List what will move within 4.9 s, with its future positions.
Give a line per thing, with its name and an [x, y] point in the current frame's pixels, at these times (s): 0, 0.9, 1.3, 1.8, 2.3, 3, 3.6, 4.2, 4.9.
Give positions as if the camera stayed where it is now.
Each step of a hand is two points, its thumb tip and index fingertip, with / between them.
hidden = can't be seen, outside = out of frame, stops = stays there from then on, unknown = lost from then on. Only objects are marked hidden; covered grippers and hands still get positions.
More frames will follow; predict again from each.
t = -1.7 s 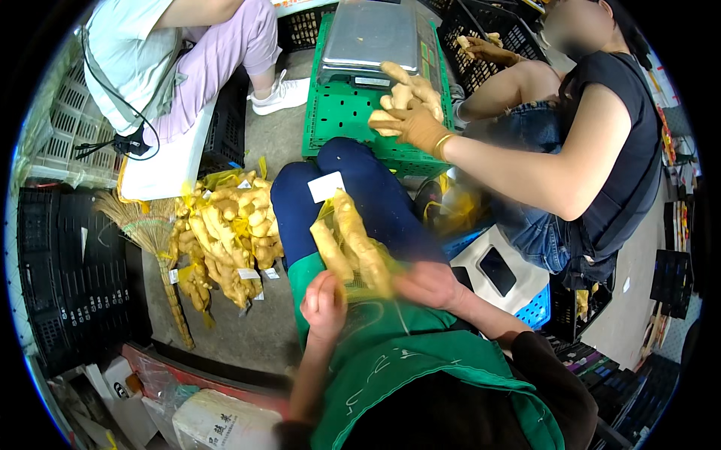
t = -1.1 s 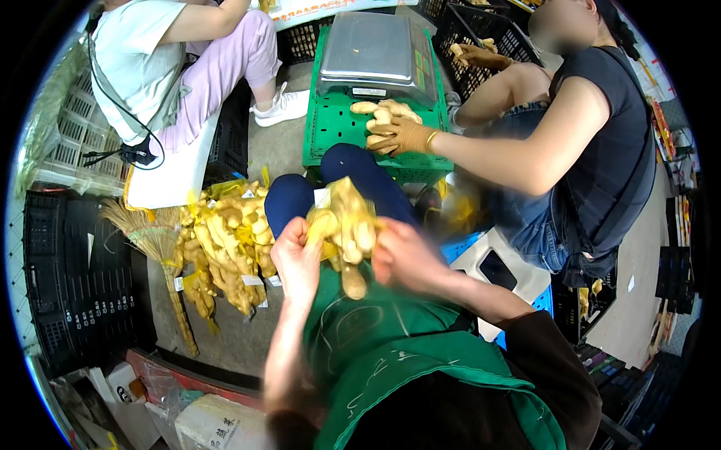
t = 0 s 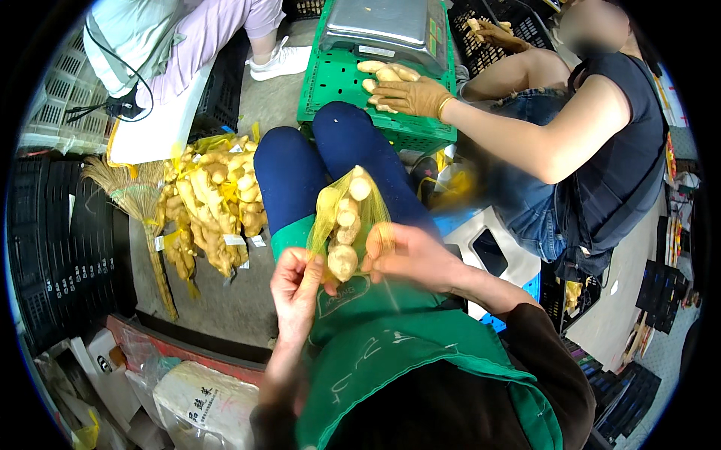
yellow mesh bag of ginger: [346, 223] [350, 216] [353, 206] [331, 201] [330, 209] [314, 217] [332, 204] [343, 219] [336, 210]
left hand: [319, 259]/[317, 266] [333, 283]/[330, 277] [318, 248]/[300, 248] [281, 192]/[263, 190] [301, 186]/[275, 164] [321, 219]/[330, 238] [327, 161]/[333, 164] [326, 196]/[311, 152] [332, 195]/[341, 198]
right hand: [378, 269]/[373, 258] [386, 213]/[373, 217] [409, 210]/[396, 228] [388, 187]/[378, 196] [325, 176]/[335, 164] [344, 206]/[307, 154] [349, 220]/[329, 174] [309, 226]/[293, 221] [361, 96]/[351, 84]

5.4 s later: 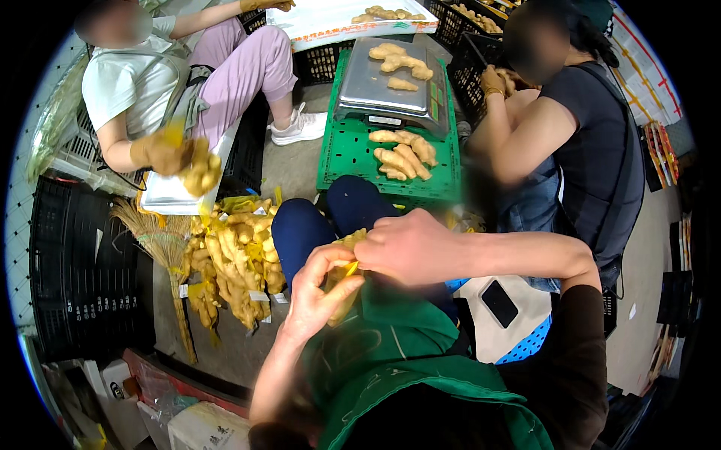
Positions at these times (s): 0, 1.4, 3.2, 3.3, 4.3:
yellow mesh bag of ginger: [345, 276] [340, 265] [357, 285] [356, 286] [356, 275]
left hand: [360, 278]/[352, 257] [320, 261]/[316, 253] [358, 271]/[352, 265] [357, 269]/[351, 264] [365, 285]/[365, 276]
right hand: [371, 265]/[379, 258] [339, 277]/[344, 274] [358, 267]/[371, 255] [361, 268]/[372, 256] [382, 279]/[380, 268]

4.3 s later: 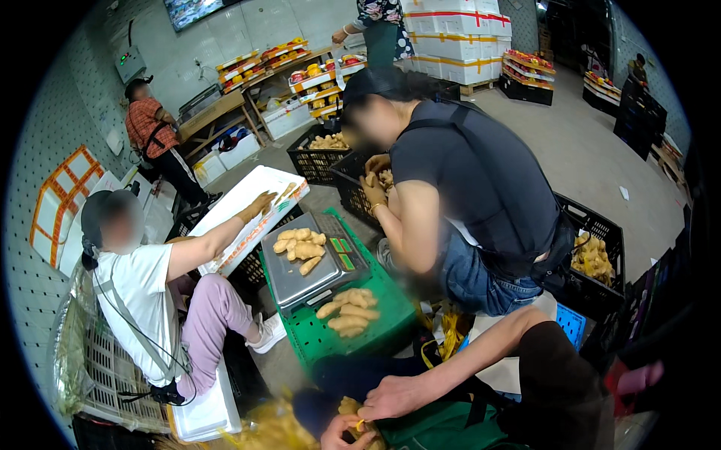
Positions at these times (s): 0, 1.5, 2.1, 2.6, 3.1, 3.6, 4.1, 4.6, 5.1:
yellow mesh bag of ginger: [358, 422] [356, 414] [352, 411] stops
left hand: [371, 424]/[366, 419] [348, 427]/[346, 423] [347, 428]/[347, 420] [343, 431]/[346, 421] [341, 433]/[343, 413] [345, 428]/[344, 415] [350, 427]/[346, 420] [350, 423]/[349, 419] [349, 419]/[351, 418]
right hand: [378, 414]/[371, 409] [360, 416]/[355, 413] [358, 415]/[348, 409] [357, 414]/[350, 412] [351, 415]/[328, 396] [355, 421]/[327, 395] [358, 420]/[328, 393] [357, 420]/[338, 405] [360, 419]/[353, 412]

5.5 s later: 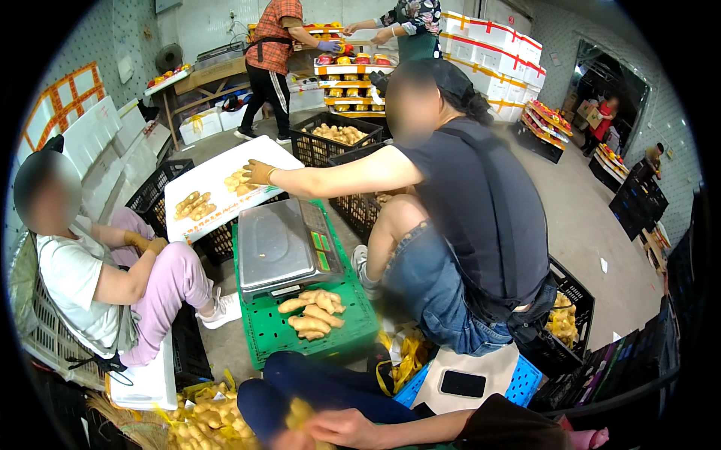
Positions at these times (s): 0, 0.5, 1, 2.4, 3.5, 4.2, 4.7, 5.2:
yellow mesh bag of ginger: [304, 421] [307, 425] [311, 428] [327, 431] stops
left hand: [301, 430]/[305, 428] [308, 429]/[312, 428] [314, 422]/[312, 422] [327, 417]/[327, 414] [331, 425]/[329, 416] [339, 431]/[334, 418] outside outside
right hand: [313, 433]/[310, 426] [316, 429]/[318, 421] [324, 422]/[327, 415] [331, 416]/[342, 418] [340, 429]/[346, 419] [333, 430]/[354, 430] outside outside

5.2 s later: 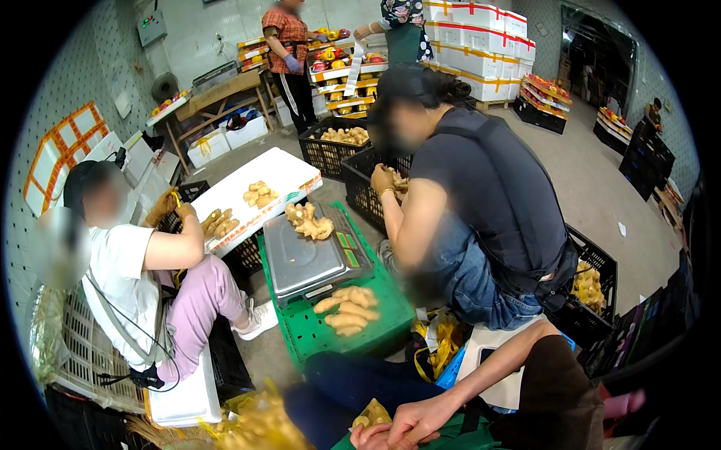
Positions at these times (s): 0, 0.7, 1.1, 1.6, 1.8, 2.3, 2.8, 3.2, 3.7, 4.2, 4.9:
yellow mesh bag of ginger: [372, 420] [383, 423] [514, 376] [600, 305] [587, 272] hidden hidden hidden hidden hidden hidden
empty yellow mesh bag: hidden hidden hidden hidden hidden hidden hidden hidden hidden [425, 367] [373, 341]
left hand: [403, 446]/[403, 437] [399, 449]/[399, 437] [367, 417]/[377, 414] [384, 401]/[391, 401] [380, 397]/[386, 397] [410, 400]/[418, 394] [464, 434]/[463, 440] [369, 391]/[374, 383] [417, 363]/[418, 348] [414, 368]/[412, 366] [345, 342]/[340, 345]
right hand: outside/[417, 449] [413, 449]/[433, 448] [548, 365]/[545, 369] [629, 252]/[626, 265] [627, 225]/[624, 229] [546, 332]/[547, 337] [446, 353]/[445, 351] [440, 357]/[438, 356] [433, 379]/[428, 378] [444, 373]/[434, 364] [439, 358]/[442, 357]

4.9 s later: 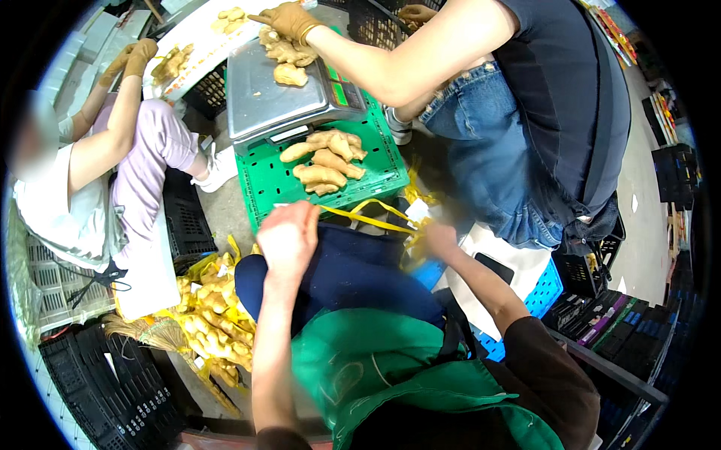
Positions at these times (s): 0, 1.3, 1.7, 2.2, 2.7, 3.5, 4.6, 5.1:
empty yellow mesh bag: [355, 215] [288, 225] [303, 237] [312, 251] [310, 259] [323, 274] [334, 265] [339, 268]
left hand: [317, 212]/[309, 215] [305, 257]/[304, 245] [291, 258]/[299, 257] [299, 263]/[306, 270] [277, 265]/[292, 257] [296, 277]/[300, 291] [308, 280]/[315, 286] [318, 264]/[324, 275]
right hand: [426, 239]/[429, 238] [294, 225]/[292, 221] [300, 243]/[302, 247] [314, 229]/[311, 240] [314, 271]/[306, 255] [326, 258]/[322, 250] [333, 242]/[326, 244] [334, 242]/[336, 235]

